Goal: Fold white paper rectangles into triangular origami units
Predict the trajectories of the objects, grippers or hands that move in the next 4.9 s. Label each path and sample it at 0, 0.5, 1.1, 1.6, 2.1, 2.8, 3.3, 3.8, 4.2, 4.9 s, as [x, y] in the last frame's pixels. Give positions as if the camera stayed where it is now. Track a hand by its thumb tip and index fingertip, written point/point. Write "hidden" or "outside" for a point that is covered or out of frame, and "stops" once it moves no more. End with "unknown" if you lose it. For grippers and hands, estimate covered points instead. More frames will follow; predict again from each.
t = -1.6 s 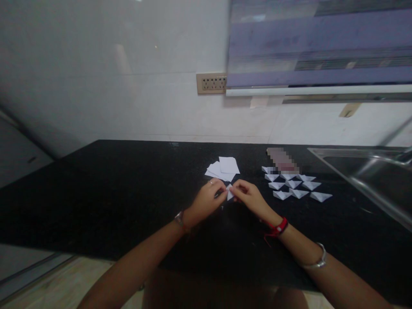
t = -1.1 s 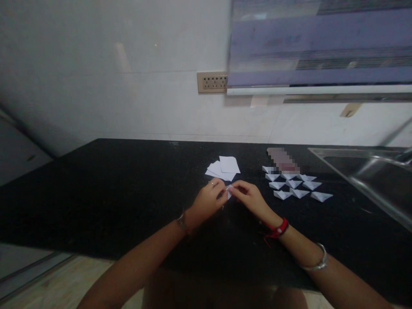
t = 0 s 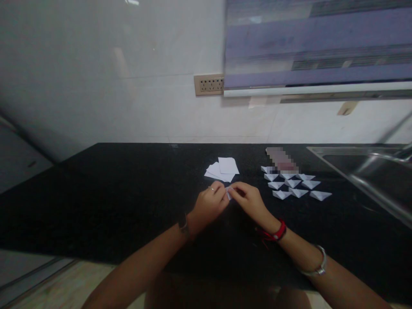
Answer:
left hand: [226, 194]/[225, 195] [227, 196]/[227, 197] [224, 189]/[227, 185] [225, 191]/[224, 194] [227, 195]/[225, 196] [224, 192]/[225, 191] [226, 192]/[222, 190] [226, 192]/[223, 193] stops
right hand: [230, 191]/[228, 193] [231, 191]/[229, 196] [232, 189]/[228, 191] [232, 195]/[226, 194] [232, 190]/[232, 196] [234, 189]/[231, 188] [232, 193]/[227, 189] [230, 195]/[228, 194] [229, 199]/[228, 195] [229, 201]/[229, 195]

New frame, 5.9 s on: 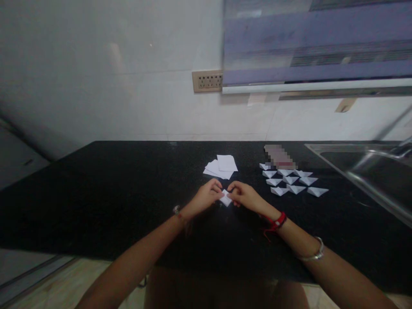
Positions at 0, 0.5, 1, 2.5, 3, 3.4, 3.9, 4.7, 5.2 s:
left hand: [224, 195]/[221, 189] [225, 196]/[222, 189] [222, 196]/[223, 192] [223, 199]/[224, 200] [220, 197]/[220, 199] [218, 194]/[218, 197] [219, 195]/[220, 197] [217, 193]/[215, 194] [218, 191]/[216, 191]
right hand: [227, 196]/[228, 193] [228, 198]/[228, 188] [229, 201]/[227, 198] [227, 201]/[223, 201] [227, 195]/[226, 199] [229, 194]/[228, 198] [229, 197]/[225, 197] [228, 190]/[229, 195] [228, 190]/[230, 193]

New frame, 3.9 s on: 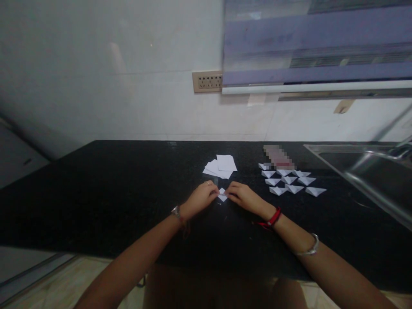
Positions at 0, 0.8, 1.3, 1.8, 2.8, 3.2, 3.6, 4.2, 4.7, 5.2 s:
left hand: [218, 194]/[219, 196] [216, 192]/[214, 193] [217, 190]/[215, 190] [219, 191]/[217, 192] [220, 191]/[221, 191] [219, 192]/[223, 190] [215, 195]/[224, 194] [220, 198]/[224, 194] [218, 188]/[221, 187] [219, 192]/[221, 192]

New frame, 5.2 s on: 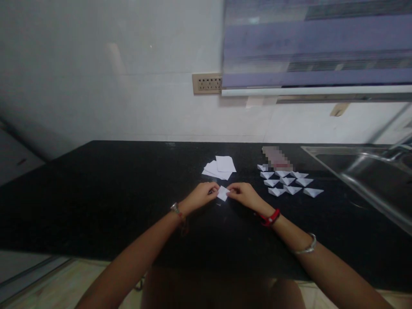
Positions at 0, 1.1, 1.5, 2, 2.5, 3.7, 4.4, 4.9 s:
white origami paper: [223, 193] [224, 200] [223, 201] [224, 202] [222, 202] [223, 203] [223, 199] [221, 193]
left hand: [218, 193]/[220, 193] [217, 199]/[220, 200] [217, 199]/[218, 201] [212, 201]/[223, 202] [211, 202]/[222, 203] [222, 203]/[221, 201] [221, 198]/[219, 198] [222, 195]/[222, 194]
right hand: [229, 193]/[226, 194] [232, 199]/[230, 201] [231, 202]/[230, 204] [232, 202]/[228, 204] [233, 203]/[229, 206] [231, 201]/[230, 202] [227, 200]/[225, 201] [225, 198]/[224, 198]

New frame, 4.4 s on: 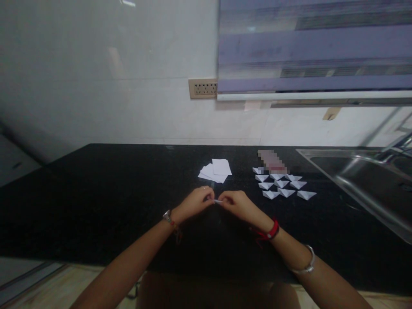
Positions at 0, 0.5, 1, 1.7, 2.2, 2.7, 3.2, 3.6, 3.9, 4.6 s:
white origami paper: [218, 202] [215, 197] [216, 196] [217, 192] [218, 192] [219, 194] [219, 190] stops
left hand: [215, 201]/[214, 201] [217, 198]/[217, 197] [217, 199]/[218, 196] [218, 195]/[215, 192] [214, 193]/[218, 193] [213, 196]/[219, 198] [220, 197]/[218, 196] [219, 196]/[217, 191] [218, 197]/[219, 192] [216, 194]/[217, 191]
right hand: [221, 203]/[219, 204] [219, 202]/[218, 201] [220, 200]/[219, 200] [223, 196]/[218, 194] [223, 193]/[220, 191] [222, 193]/[223, 188] [221, 193]/[220, 190] [221, 195]/[217, 191] [222, 195]/[218, 193] [225, 191]/[221, 189]

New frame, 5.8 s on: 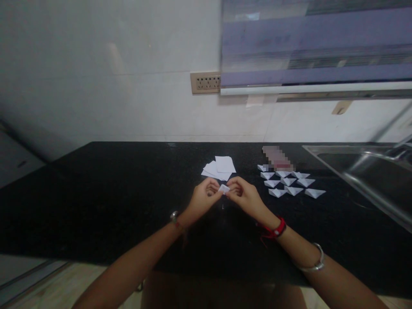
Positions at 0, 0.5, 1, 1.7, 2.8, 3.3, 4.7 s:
white origami paper: [224, 189] [223, 189] [225, 189] [225, 191] [224, 192] [223, 184] [216, 201]
left hand: [223, 191]/[219, 189] [224, 192]/[220, 189] [222, 190]/[220, 190] [223, 192]/[221, 191] [222, 190]/[223, 192] [218, 182]/[216, 184] [214, 190]/[215, 184]
right hand: [226, 194]/[227, 187] [225, 194]/[226, 186] [225, 194]/[226, 187] [225, 194]/[226, 185] [227, 190]/[227, 192] [231, 186]/[232, 188] [225, 197]/[221, 199]

